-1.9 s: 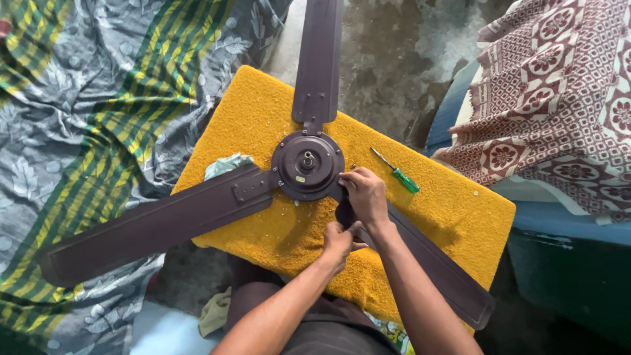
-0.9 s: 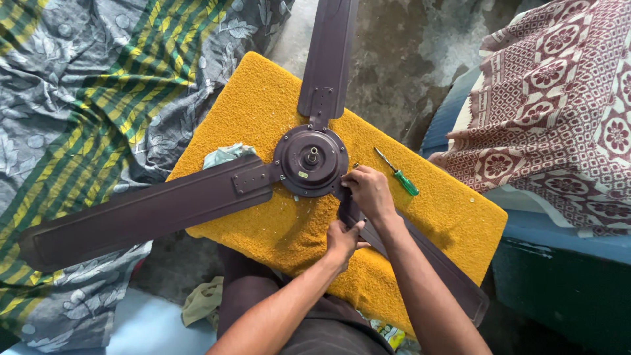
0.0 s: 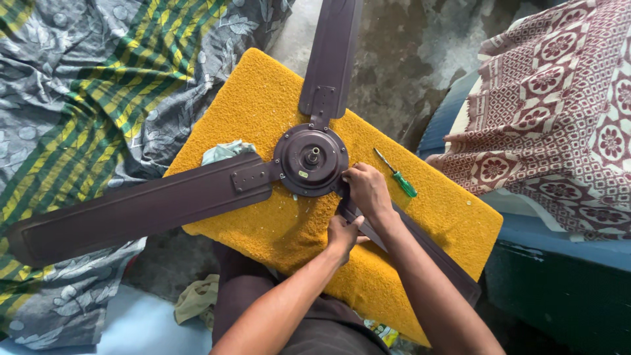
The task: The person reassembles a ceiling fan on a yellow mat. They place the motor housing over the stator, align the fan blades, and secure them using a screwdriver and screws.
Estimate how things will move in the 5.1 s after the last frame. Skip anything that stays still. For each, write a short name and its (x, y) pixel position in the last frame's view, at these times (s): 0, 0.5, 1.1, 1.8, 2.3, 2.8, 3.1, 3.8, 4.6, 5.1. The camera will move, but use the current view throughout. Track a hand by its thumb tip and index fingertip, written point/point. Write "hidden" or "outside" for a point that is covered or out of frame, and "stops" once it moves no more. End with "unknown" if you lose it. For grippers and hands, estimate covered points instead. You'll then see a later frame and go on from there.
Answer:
dark brown fan blade: (412, 241) (413, 235) (408, 233) (387, 238) (408, 245) (409, 245) (412, 248) stops
small metal screw: (357, 166) (357, 166) (357, 166) (355, 166) (354, 172) (334, 190) stops
left hand: (363, 217)/(362, 215) (362, 217)/(362, 216) (359, 218)/(358, 214) (357, 219)/(349, 228) (356, 217)/(347, 225) (359, 220)/(354, 224) (353, 217)/(357, 222) (354, 221)/(353, 216) (353, 213)/(352, 210) (350, 223)/(349, 222)
right hand: (348, 177)/(343, 174) (337, 173)/(347, 179) (337, 175)/(349, 180) (355, 167)/(359, 162) (357, 172)/(355, 165) (333, 194)/(337, 191) (326, 191)/(341, 192) (331, 192)/(341, 193) (332, 190)/(342, 195) (330, 186)/(344, 193)

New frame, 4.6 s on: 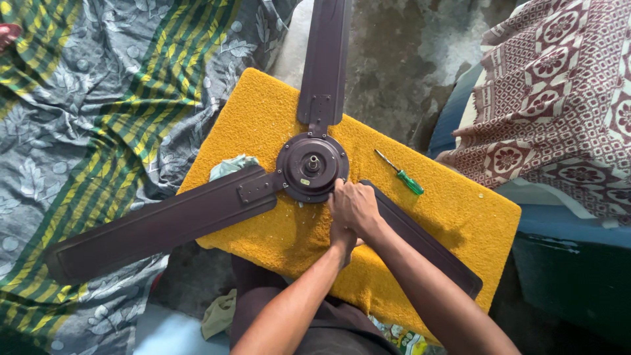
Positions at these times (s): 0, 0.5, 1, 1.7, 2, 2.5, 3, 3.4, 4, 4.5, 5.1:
green-handled screwdriver: (401, 173) (401, 173) (393, 170) (374, 187) (363, 184) (357, 182) (356, 182) (347, 184) (357, 178) (354, 181) (356, 184)
dark brown fan blade: (414, 240) (414, 239) (398, 240) stops
left hand: (356, 215)/(355, 212) (354, 225)/(353, 224) (325, 185)/(296, 148) (327, 187)/(288, 132) (326, 187)/(288, 132) (326, 187)/(288, 132) (327, 186)/(288, 132) (327, 187)/(290, 132) (325, 185)/(297, 130) stops
right hand: (331, 194)/(342, 197) (328, 190)/(343, 196) (390, 178)/(396, 169) (373, 194)/(374, 186) (360, 191)/(362, 182) (354, 191)/(357, 182) (354, 191)/(361, 180) (346, 184)/(357, 181) (359, 180)/(368, 179) (352, 183)/(367, 187) (357, 189)/(368, 180)

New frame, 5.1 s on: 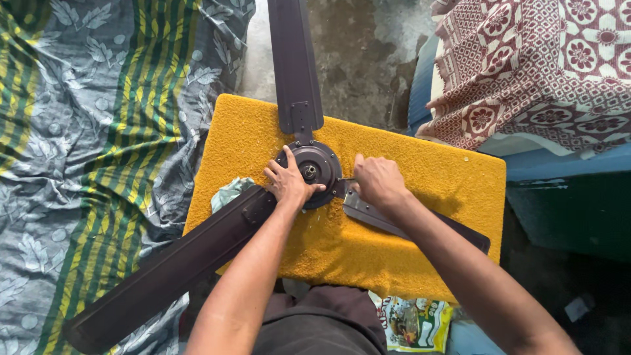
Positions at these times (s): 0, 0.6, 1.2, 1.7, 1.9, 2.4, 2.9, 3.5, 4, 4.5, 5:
green-handled screwdriver: (354, 179) (353, 180) (355, 178) (350, 179) (353, 180) (358, 177) (354, 180) (364, 192) (355, 196) (350, 190) (347, 189)
right hand: (356, 183)/(364, 172) (366, 182)/(363, 171) (358, 181)/(368, 177) (354, 183)/(363, 188) (358, 184)/(364, 183) (357, 178)/(373, 182) (366, 186)/(369, 187) (361, 194)/(369, 196) (361, 199)/(355, 195) (362, 192)/(354, 190) (354, 194)/(354, 191)

